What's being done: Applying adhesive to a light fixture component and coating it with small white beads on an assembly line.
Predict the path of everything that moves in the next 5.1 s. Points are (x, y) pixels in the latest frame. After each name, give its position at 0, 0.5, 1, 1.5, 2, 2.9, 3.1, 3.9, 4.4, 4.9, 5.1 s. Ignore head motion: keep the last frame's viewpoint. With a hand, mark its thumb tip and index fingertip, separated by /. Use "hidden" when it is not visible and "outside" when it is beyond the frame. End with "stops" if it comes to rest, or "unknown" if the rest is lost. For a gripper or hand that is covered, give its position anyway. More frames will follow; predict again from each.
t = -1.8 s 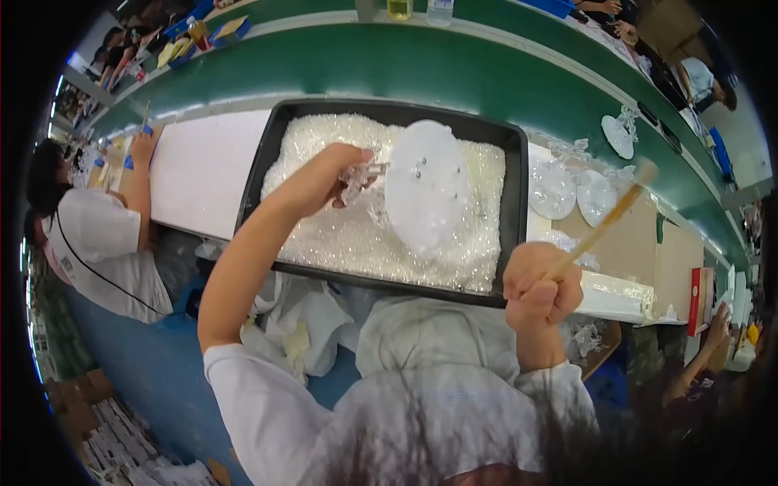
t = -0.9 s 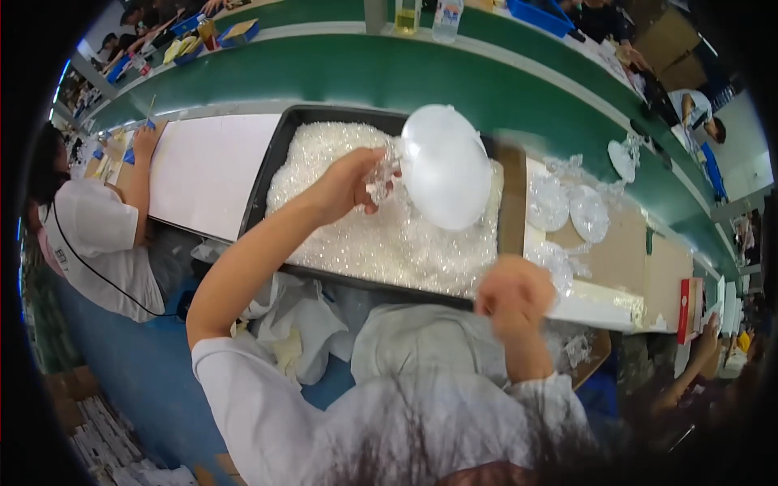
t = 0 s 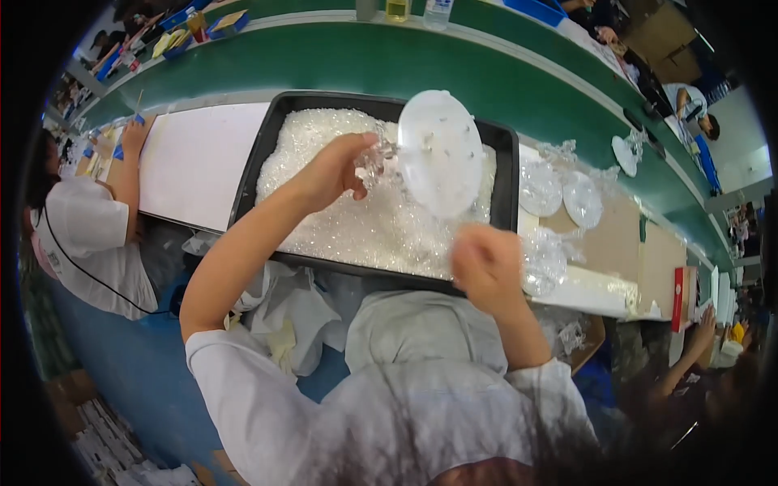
clear plastic ornament with round white base: (429, 156) (416, 170) (397, 172) (380, 170) (391, 188) (417, 182) (416, 179) (414, 169) (405, 166) stops
wooden-handled paintbrush: hidden hidden (443, 203) (514, 169) (502, 154) (406, 188) (403, 186) (404, 208) (488, 140) (450, 146) (447, 147)
left hand: (373, 147)/(388, 166) (360, 140)/(385, 156) (345, 147)/(371, 151) (343, 148)/(362, 140) (355, 149)/(376, 154) (370, 156)/(383, 162) (375, 144)/(373, 161) (365, 142)/(372, 157) (360, 140)/(382, 145) (356, 138)/(373, 154) (358, 139)/(375, 155)
right hand: (454, 243)/(455, 254) (494, 263)/(491, 274) (486, 242)/(485, 248) (505, 216)/(506, 209) (493, 221)/(491, 221) (446, 233)/(447, 232) (441, 234)/(446, 238) (440, 247)/(442, 253) (505, 174)/(501, 173) (466, 167)/(473, 184) (463, 170)/(476, 191)

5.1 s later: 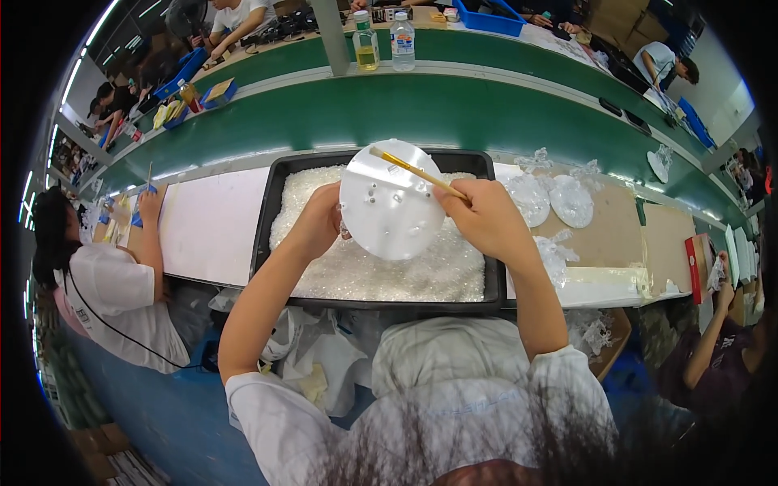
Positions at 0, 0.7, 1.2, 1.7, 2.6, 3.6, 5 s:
clear plastic ornament with round white base: (390, 200) (411, 182) (432, 169) (423, 161) (467, 165) (472, 167) (465, 190)
wooden-handled paintbrush: (422, 174) (494, 129) (519, 122) (524, 108) (579, 133) (590, 139) (573, 151)
left hand: (345, 181)/(364, 193) (370, 197)/(389, 195) (363, 202)/(376, 195) (361, 202)/(381, 192) (365, 225)/(404, 179) (385, 214)/(396, 176) (384, 216)/(395, 241)
right hand: (439, 191)/(457, 208) (467, 158)/(468, 194) (489, 150)/(494, 190) (489, 143)/(497, 181) (530, 151)/(517, 179) (541, 154)/(526, 181) (525, 163)/(501, 171)

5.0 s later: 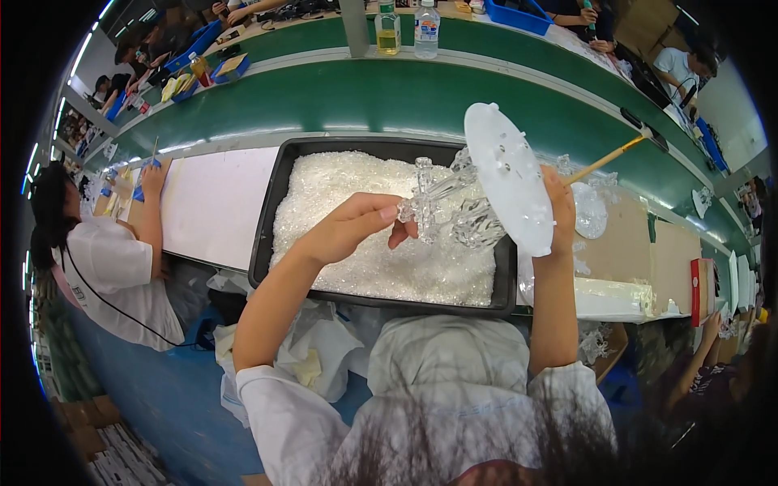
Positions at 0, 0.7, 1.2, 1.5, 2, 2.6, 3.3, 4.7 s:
clear plastic ornament with round white base: (484, 191) (467, 196) (454, 180) (448, 181) (440, 182) (435, 188) (425, 190) (433, 189)
wooden-handled paintbrush: (598, 164) (556, 151) (528, 244) (451, 267) (442, 272) (447, 260) (442, 271) (489, 241)
left hand: (398, 211)/(406, 237) (379, 208)/(372, 242) (388, 209)/(381, 232) (383, 214)/(379, 226) (378, 218)/(374, 229) (375, 211)/(363, 222) (366, 197)/(355, 214) (382, 238)/(381, 229)
right hand: (548, 169)/(522, 174) (510, 169)/(490, 176) (558, 248)/(545, 236) (490, 277)/(487, 264) (488, 280)/(482, 269) (486, 273)/(485, 260) (482, 278)/(487, 269) (518, 269)/(528, 258)

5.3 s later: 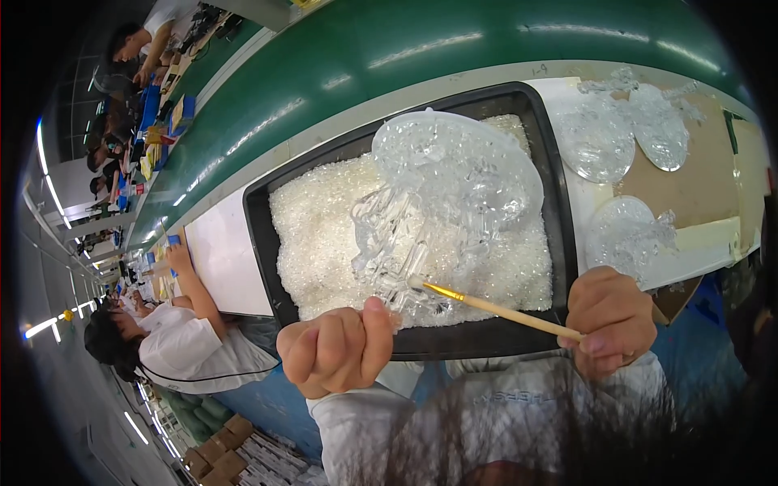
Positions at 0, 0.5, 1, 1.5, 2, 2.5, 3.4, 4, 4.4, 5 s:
clear plastic ornament with round white base: (440, 198) (438, 202) (434, 204) (434, 208) (438, 224) (404, 278) (352, 286) stops
wooden-handled paintbrush: (511, 315) (533, 321) (544, 308) (546, 310) (551, 307) (567, 291) (489, 333) (460, 348) (465, 348) (470, 329)
left hand: (370, 306)/(370, 299) (378, 311)/(373, 300) (385, 313)/(379, 305) (387, 318)/(385, 309) (383, 324)/(374, 316) (327, 303)/(317, 299) (316, 378)/(309, 370) (333, 417)/(329, 394) (332, 401)/(324, 388) (331, 394)/(322, 386)
right hand: (593, 363)/(588, 342) (636, 373)/(609, 344) (635, 362)/(619, 336) (629, 355)/(620, 335) (630, 354)/(613, 333) (642, 343)/(627, 325) (552, 351)/(540, 346) (502, 360)/(493, 358) (514, 364)/(513, 370) (510, 367)/(515, 371)

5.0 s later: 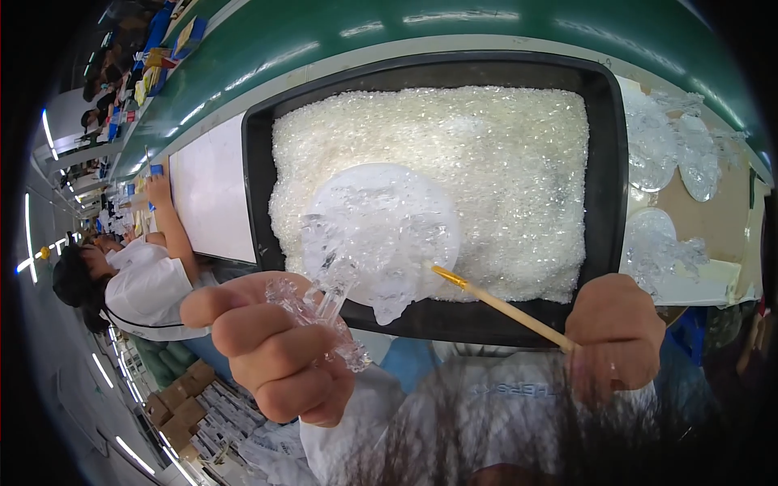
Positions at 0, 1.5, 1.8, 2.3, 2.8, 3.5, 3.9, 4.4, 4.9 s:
clear plastic ornament with round white base: (374, 245) (361, 244) (372, 243) (381, 247) (395, 253) (387, 271) (397, 266) (395, 266) (389, 268)
wooden-handled paintbrush: (517, 315) (554, 229) (557, 234) (552, 236) (537, 235) (534, 278) (534, 288) (509, 291) (509, 284)
left hand: (336, 381)/(324, 369) (338, 371)/(320, 338) (343, 366)/(322, 333) (337, 375)/(320, 354) (343, 435)/(337, 377) (348, 450)/(329, 395) (346, 445)/(335, 391) (355, 439)/(333, 383) (359, 428)/(345, 380)
right hand: (556, 364)/(564, 370) (548, 286)/(588, 310) (543, 282)/(562, 283) (561, 281)/(560, 283) (574, 300)/(558, 300) (586, 334)/(593, 333) (581, 346)/(580, 340) (551, 357)/(561, 340) (557, 340)/(566, 337)

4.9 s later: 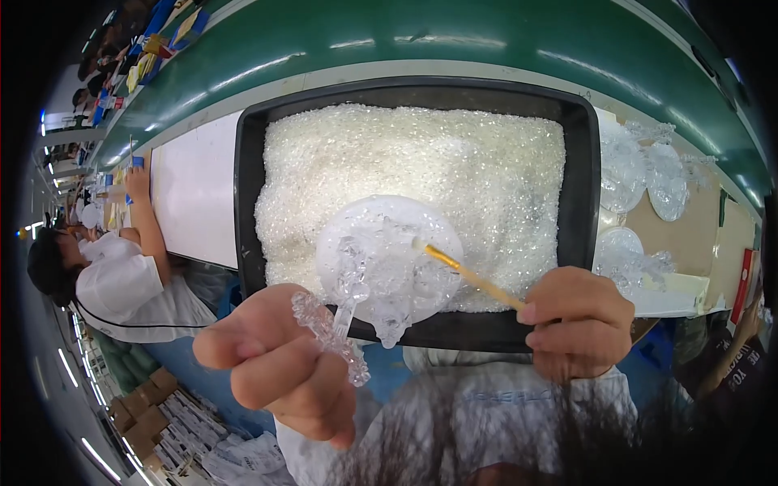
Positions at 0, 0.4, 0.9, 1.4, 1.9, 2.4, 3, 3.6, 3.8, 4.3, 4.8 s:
clear plastic ornament with round white base: (383, 270) (387, 271) (396, 264) (401, 276) (413, 280) (410, 278) (417, 274) (412, 271) (410, 268) (414, 267) (416, 265)
wooden-handled paintbrush: (492, 289) (489, 283) (508, 268) (526, 260) (518, 271) (543, 280) (509, 288) (506, 307) (510, 328) (480, 345) (500, 334)
left hand: (354, 426)/(335, 380) (337, 420)/(331, 387) (355, 410)/(352, 385) (423, 398)/(407, 392) (437, 382)/(416, 380) (440, 388)/(414, 391) (447, 380)/(429, 386) (458, 361)/(422, 381) (456, 352)/(422, 375) (454, 354)/(427, 376) (438, 394)/(414, 398)
right hand: (537, 339)/(546, 336) (530, 336)/(538, 337) (565, 330)/(569, 321) (671, 310)/(667, 241) (558, 296)/(626, 255) (582, 312)/(640, 284) (547, 343)/(606, 313) (552, 358)/(611, 331) (563, 368)/(618, 347) (532, 374)/(576, 351) (579, 368)/(617, 317)

